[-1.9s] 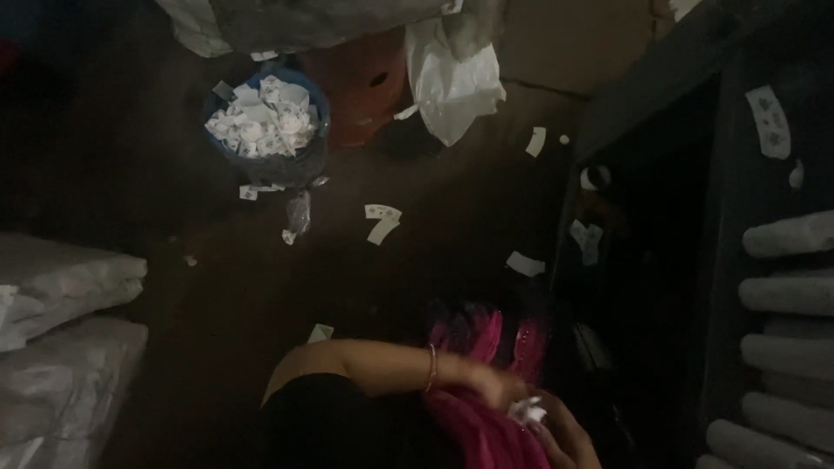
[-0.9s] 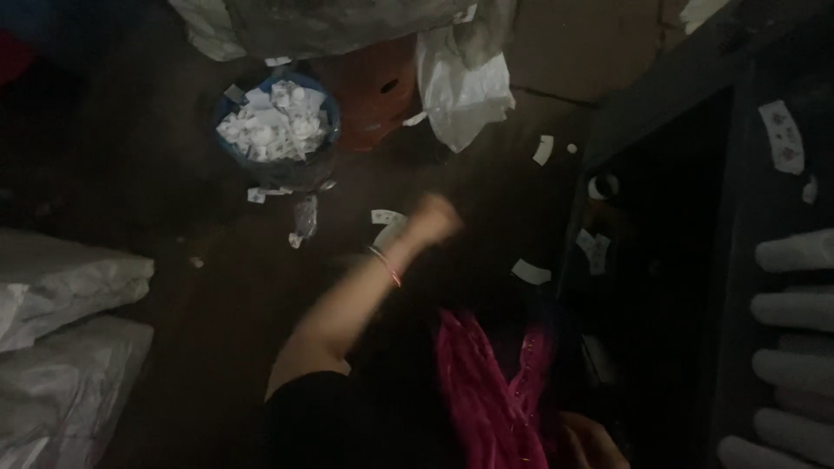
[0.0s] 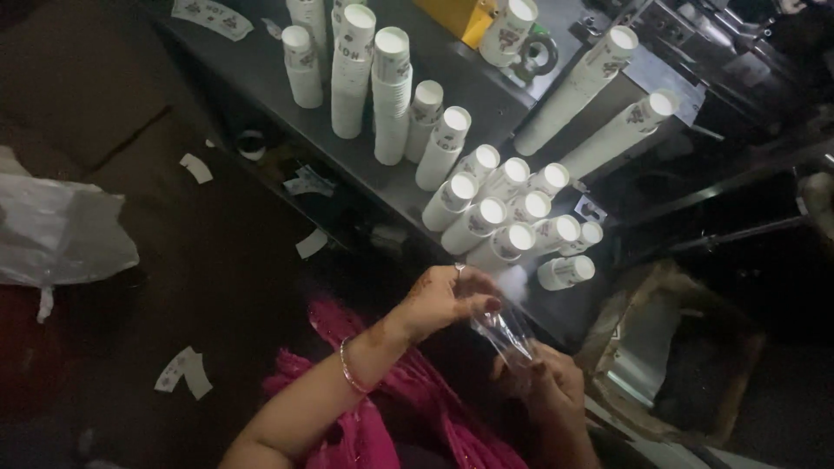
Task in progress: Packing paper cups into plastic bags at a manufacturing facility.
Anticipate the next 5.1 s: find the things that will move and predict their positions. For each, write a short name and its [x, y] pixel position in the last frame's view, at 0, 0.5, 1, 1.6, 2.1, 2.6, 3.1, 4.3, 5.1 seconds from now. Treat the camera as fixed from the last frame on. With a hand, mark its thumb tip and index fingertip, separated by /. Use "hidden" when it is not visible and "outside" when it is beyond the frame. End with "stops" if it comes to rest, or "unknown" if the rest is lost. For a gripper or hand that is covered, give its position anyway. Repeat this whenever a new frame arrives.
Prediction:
clear plastic bag: [508, 339] [525, 366] [521, 387] [496, 295] [518, 352] outside hidden hidden hidden
stack of white paper cups: [502, 250] [502, 250] [502, 250] [477, 295] [507, 363] outside hidden hidden hidden
left hand: [484, 289]/[495, 290] [496, 313]/[501, 299] [501, 350]/[505, 335] [455, 276]/[457, 270] [527, 339]/[537, 312] [499, 353]/[502, 351] [461, 410]/[452, 404] [488, 275]/[494, 262] [500, 301]/[501, 304]
right hand: [543, 364]/[505, 368] [535, 337]/[517, 340] [507, 310]/[507, 315] [492, 284]/[496, 275] [575, 307]/[580, 301] [648, 410]/[642, 406] [660, 319]/[664, 323] [551, 350]/[549, 342] [559, 259]/[578, 247]

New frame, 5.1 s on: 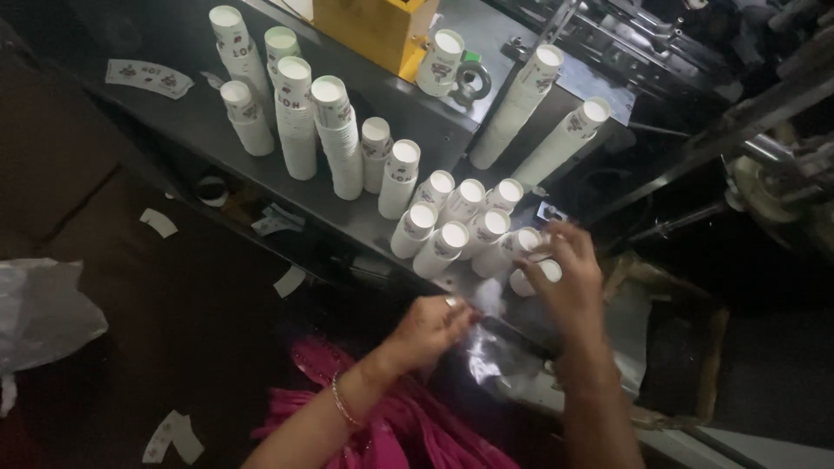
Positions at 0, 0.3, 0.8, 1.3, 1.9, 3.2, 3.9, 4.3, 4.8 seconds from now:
clear plastic bag: [487, 354] [493, 380] [506, 376] [512, 394] [452, 348] hidden hidden hidden hidden
clear plastic bag: hidden hidden hidden hidden hidden [494, 383] [456, 383] [475, 362] [491, 376]
stack of white paper cups: [506, 253] [475, 269] [474, 264] [474, 264] [446, 341] hidden hidden hidden hidden
stack of white paper cups: [485, 232] [485, 232] [485, 232] [485, 232] [485, 232] [485, 232] [485, 232] [486, 227] [469, 272]
left hand: [468, 312]/[470, 315] [471, 357]/[477, 354] [468, 314]/[480, 301] [492, 360]/[486, 349] [435, 305]/[436, 299] [486, 318]/[497, 306] [457, 318]/[458, 314] [464, 342]/[467, 335] [480, 343]/[496, 320]
right hand: [517, 265]/[532, 251] [481, 275]/[504, 265] [505, 355]/[496, 335] [492, 316]/[493, 317] [474, 299]/[474, 285] [508, 355]/[503, 335] [481, 368]/[481, 347] [486, 237]/[501, 217] [499, 335]/[495, 316]

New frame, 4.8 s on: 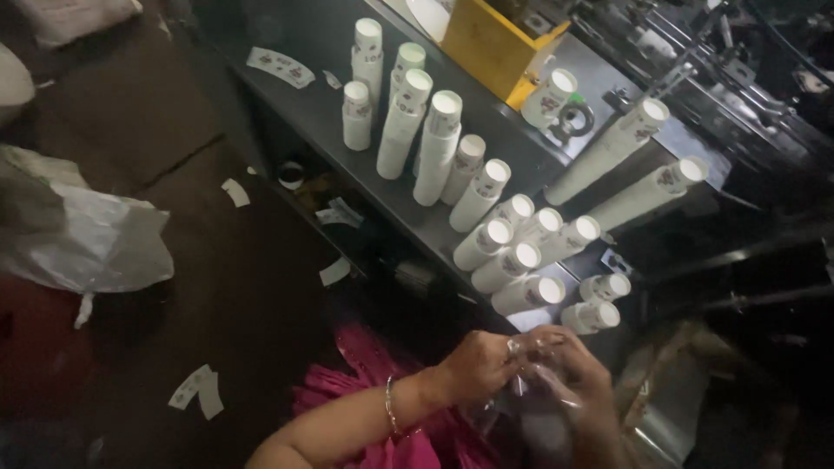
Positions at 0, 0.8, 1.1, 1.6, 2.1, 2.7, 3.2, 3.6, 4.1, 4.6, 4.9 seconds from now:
clear plastic bag: [534, 397] [560, 349] [521, 289] [498, 381] outside hidden hidden hidden hidden hidden hidden
clear plastic bag: hidden hidden hidden hidden [496, 394] [513, 390] [478, 384] [488, 380] [514, 393] [508, 389] [484, 394]
stack of white paper cups: [528, 294] [528, 294] [518, 298] [500, 395] outside hidden hidden hidden hidden hidden hidden
stack of white paper cups: [571, 240] [571, 240] [571, 240] [571, 240] [571, 240] [571, 240] [571, 240] [571, 240] [522, 273] stops
left hand: [529, 362]/[548, 343] [517, 325]/[518, 321] [476, 305]/[478, 296] [513, 316]/[524, 316] [544, 372]/[549, 364] [479, 305]/[486, 307] [510, 322]/[510, 332] [490, 326]/[493, 323] [492, 363]/[494, 360] [501, 332]/[512, 318] [491, 328]/[497, 334]
right hand: [546, 358]/[543, 339] [561, 316]/[555, 314] [525, 296]/[529, 289] [530, 342]/[532, 337] outside/[634, 447] [547, 375]/[547, 371] [517, 392]/[527, 397] [534, 319]/[546, 309] [533, 286]/[552, 273] [541, 368]/[531, 367] [530, 316]/[530, 311]

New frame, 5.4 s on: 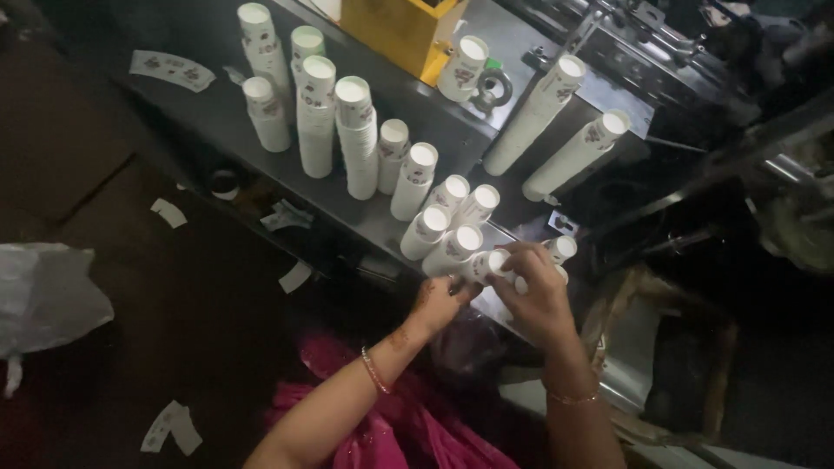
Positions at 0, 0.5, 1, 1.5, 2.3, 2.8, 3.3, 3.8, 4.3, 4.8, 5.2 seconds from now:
clear plastic bag: [467, 341] [471, 359] [479, 390] [492, 401] [459, 343] [493, 385] hidden hidden hidden hidden hidden
clear plastic bag: hidden hidden hidden hidden hidden hidden [460, 386] [443, 375] [451, 377] [478, 385] [484, 377]
stack of white paper cups: [482, 268] [482, 268] [482, 268] [482, 268] [457, 343] [484, 397] hidden hidden hidden hidden hidden
stack of white paper cups: [478, 206] [478, 206] [478, 206] [478, 206] [478, 206] [478, 206] [478, 206] [480, 205] [478, 261] [485, 262] [485, 262]
single white paper cup: [513, 274] [595, 237] [566, 250] stops
left hand: [480, 286]/[471, 284] [487, 308]/[478, 315] [488, 324]/[494, 335] [496, 367]/[485, 361] [444, 305]/[445, 302] [496, 368]/[503, 344] [502, 344]/[507, 344] [472, 331]/[476, 335] [468, 329]/[482, 329] [463, 306]/[469, 287] [473, 329]/[479, 326]
right hand: [489, 276]/[506, 268] [587, 245]/[603, 235] [513, 343]/[499, 343] [497, 335]/[500, 335] [477, 296]/[477, 287] [548, 315]/[549, 313] [640, 443]/[642, 421] [496, 220]/[506, 205] [496, 273]/[504, 257] [496, 362]/[493, 356] [490, 343]/[480, 332]

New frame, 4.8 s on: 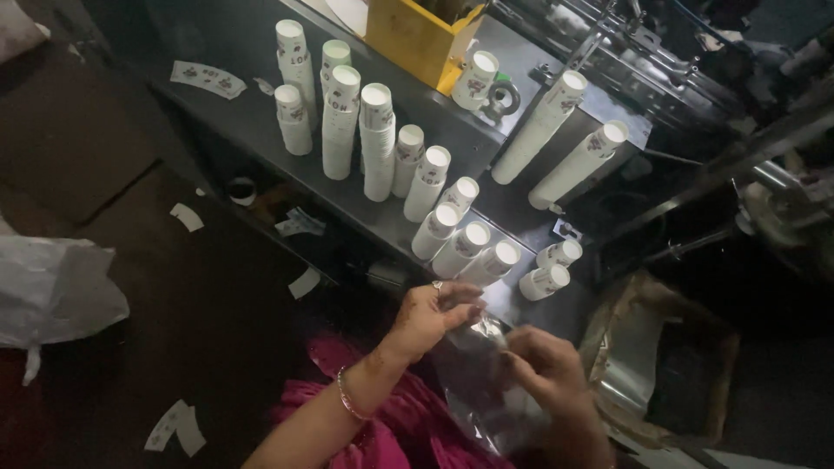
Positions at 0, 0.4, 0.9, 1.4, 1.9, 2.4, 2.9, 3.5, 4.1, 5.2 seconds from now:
clear plastic bag: [489, 384] [495, 374] [516, 384] [551, 303] [488, 364] [501, 407] hidden hidden hidden hidden
stack of white paper cups: [489, 266] [489, 266] [489, 266] [489, 266] [489, 354] [496, 410] hidden hidden hidden hidden
tall stack of white paper cups: [538, 128] [538, 128] [538, 128] [538, 128] [538, 128] [538, 128] [538, 128] [540, 142] [557, 276] [584, 329]
left hand: [474, 307]/[480, 290] [484, 329]/[490, 326] [498, 351]/[496, 353] [496, 271]/[499, 268] [470, 313]/[471, 308] [528, 388]/[528, 355] [526, 347]/[529, 345] [476, 342]/[473, 344] [518, 314]/[510, 282] [520, 367]/[510, 340]
right hand: [506, 362]/[503, 358] [501, 340]/[491, 331] [504, 342]/[509, 345] [524, 254]/[522, 255] [504, 308]/[502, 303] [545, 366]/[550, 355] [688, 467]/[687, 468] [550, 121]/[579, 111] [566, 280]/[578, 252] [566, 352]/[577, 310]

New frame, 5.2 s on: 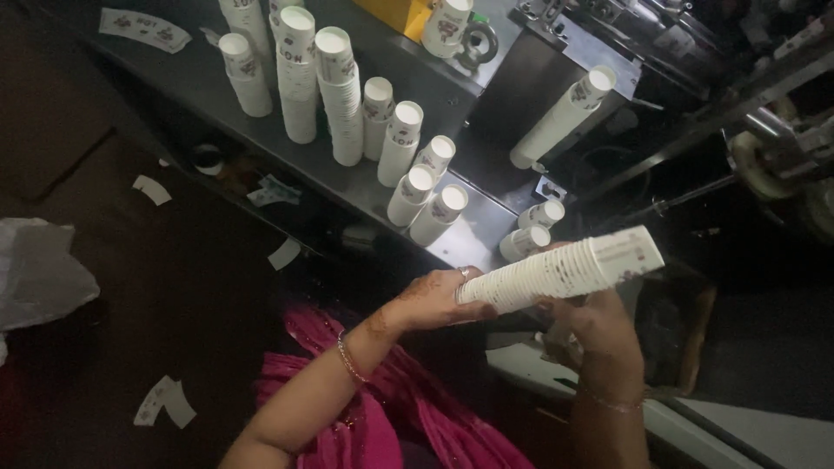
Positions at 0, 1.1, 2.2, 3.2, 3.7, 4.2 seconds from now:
tall stack of white paper cups: [558, 274] [583, 298] [474, 223] [477, 243] [477, 240] [468, 232]
left hand: [494, 316]/[485, 290] [467, 332]/[467, 287] [465, 314]/[457, 280] [460, 300]/[457, 253] [466, 297]/[458, 259] [457, 294]/[449, 251]
right hand: [538, 298]/[550, 255] [500, 295]/[520, 268] [543, 251]/[554, 231] [482, 256]/[484, 224] [483, 254]/[483, 218] [505, 201]/[516, 165]

